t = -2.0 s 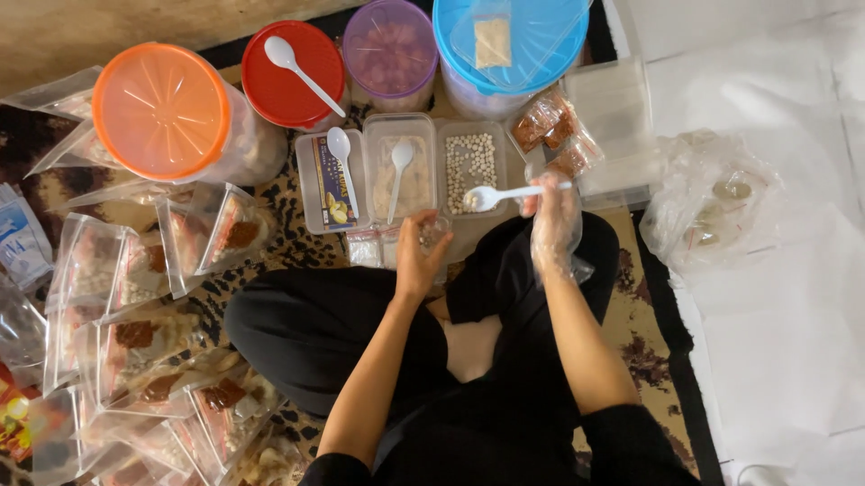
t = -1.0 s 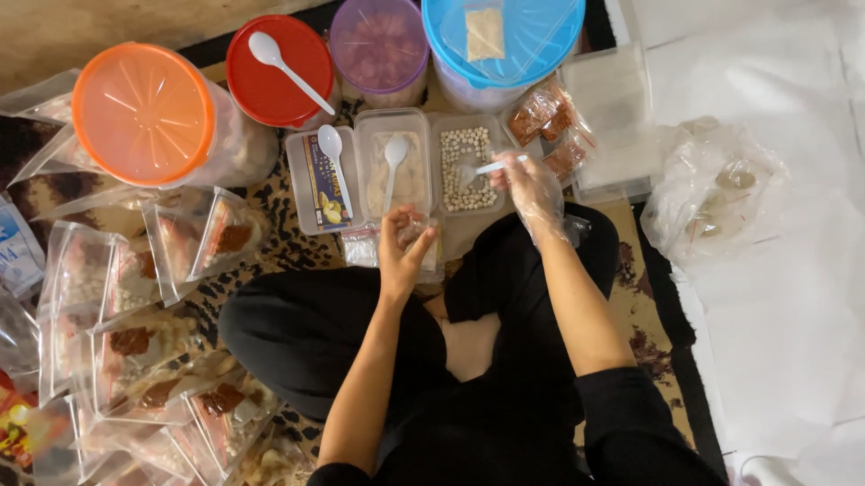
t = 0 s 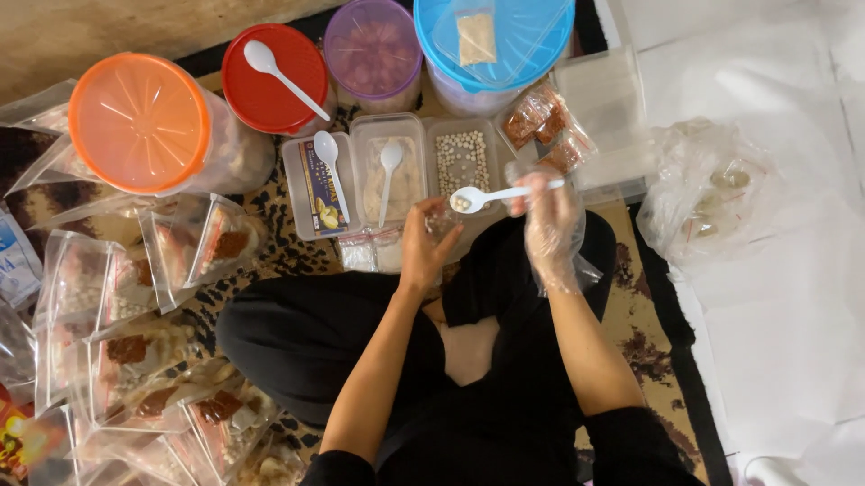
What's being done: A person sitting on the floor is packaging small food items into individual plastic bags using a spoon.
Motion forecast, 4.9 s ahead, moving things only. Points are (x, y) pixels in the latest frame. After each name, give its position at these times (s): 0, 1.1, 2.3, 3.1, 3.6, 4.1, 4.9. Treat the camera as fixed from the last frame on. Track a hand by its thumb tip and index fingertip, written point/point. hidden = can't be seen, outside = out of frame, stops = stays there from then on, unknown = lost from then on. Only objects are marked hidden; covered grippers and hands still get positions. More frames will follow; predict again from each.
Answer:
white plastic spoon: (500, 194) (492, 173) (485, 203) (484, 165) (504, 166) (499, 158) (503, 159)
small zip bag for white snack balls: (439, 221) (420, 225) (442, 211) (423, 215) (432, 211) (411, 208) (420, 213)
left hand: (462, 227)/(440, 201) (442, 227)/(423, 202) (464, 216)/(444, 190) (443, 217)/(422, 194) (455, 214)/(434, 189) (432, 213)/(408, 189) (443, 216)/(421, 194)
right hand: (534, 174)/(512, 185) (514, 155)/(500, 163) (491, 194)/(488, 194) (505, 140)/(494, 153) (546, 141)/(525, 154) (521, 143)/(508, 153) (539, 138)/(521, 146)

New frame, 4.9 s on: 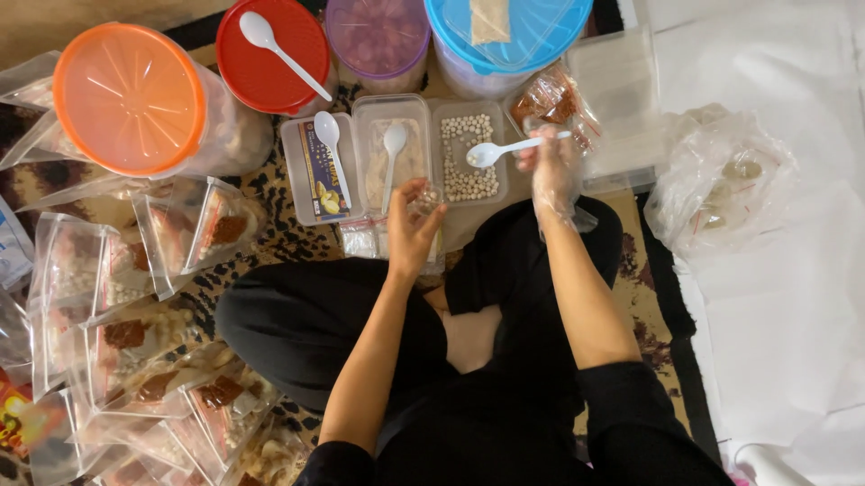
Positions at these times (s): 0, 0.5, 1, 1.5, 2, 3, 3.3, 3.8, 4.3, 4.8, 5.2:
white plastic spoon: (511, 147) (484, 194) (460, 172) (460, 179) stops
small zip bag for white snack balls: (423, 203) (440, 197) (425, 201) (425, 236) (420, 289) (410, 301) (403, 302) (396, 303) (407, 299) (412, 293) (413, 288)
left hand: (447, 205)/(425, 182) (464, 200)/(440, 174) (449, 201)/(423, 176) (454, 240)/(429, 208) (439, 293)/(427, 279) (425, 300)/(431, 288) (425, 302)/(427, 285) (417, 299)/(418, 279) (407, 282)/(417, 279) (404, 277)/(409, 279) (404, 278)/(406, 277)
right hand: (550, 127)/(531, 134) (495, 182)/(490, 181) (465, 206)/(462, 197) (434, 247)/(432, 232) (420, 300)/(421, 308) (405, 311)/(411, 312) (405, 310)/(404, 310) (401, 308)/(403, 313) (405, 306)/(407, 309) (418, 293)/(419, 293) (416, 287)/(425, 280)

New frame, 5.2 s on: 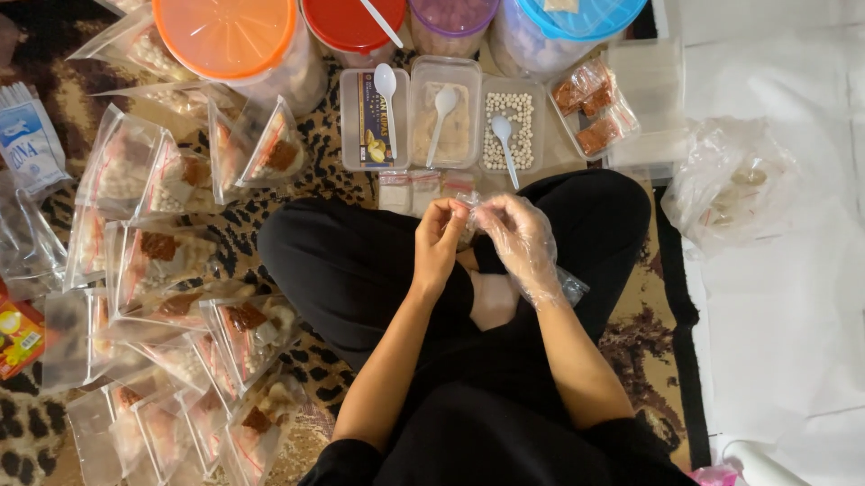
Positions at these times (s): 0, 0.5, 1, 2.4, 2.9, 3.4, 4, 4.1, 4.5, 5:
small zip bag for white snack balls: (468, 217) (468, 225) (468, 229) (474, 220) (476, 218) (490, 204) (434, 189) stops
large empty clear plastic bag: outside outside outside outside outside outside outside outside (546, 102) (518, 135)
left hand: (460, 206)/(461, 208) (466, 214)/(469, 214) (473, 216)/(470, 218) (488, 231)/(480, 221) (494, 235)/(478, 222) (468, 225)/(462, 200) (440, 181)/(440, 164) (443, 182)/(442, 166) stops
right hand: (473, 213)/(480, 210) (473, 218)/(480, 216) (472, 219)/(480, 222) (486, 210)/(495, 211) (485, 201)/(495, 203) (484, 197)/(490, 189) (577, 26)/(599, 49) (587, 14)/(618, 41) (565, 124)/(580, 98) (537, 161)/(553, 126)

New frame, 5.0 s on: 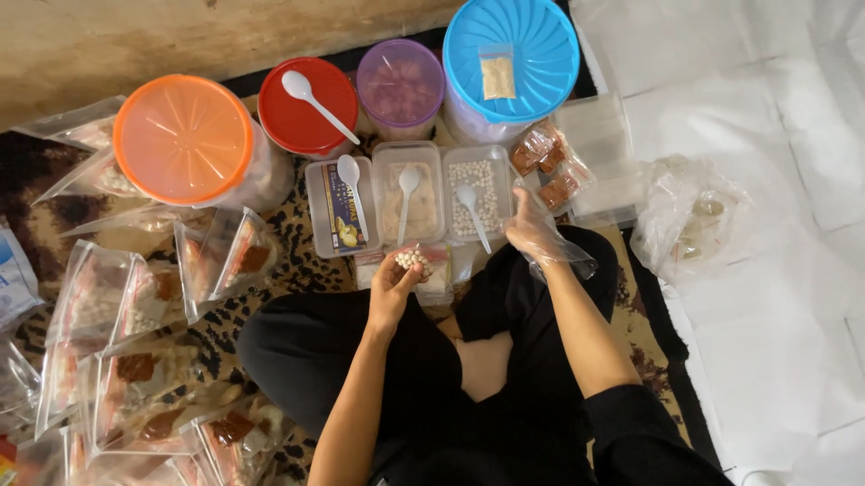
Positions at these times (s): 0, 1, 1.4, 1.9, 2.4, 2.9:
small zip bag for white snack balls: (411, 261) (426, 261) (510, 67) (497, 75) stops
left hand: (418, 264)/(413, 246) (440, 278)/(418, 242) (423, 268)/(414, 245) (425, 264)/(425, 250) (425, 266)/(427, 255) (430, 253)/(429, 246)
right hand: (504, 224)/(514, 189) (427, 266)/(432, 260) (512, 73)/(522, 63) (511, 69)/(510, 70) (582, 27)/(582, 29) (556, 86)/(564, 94)

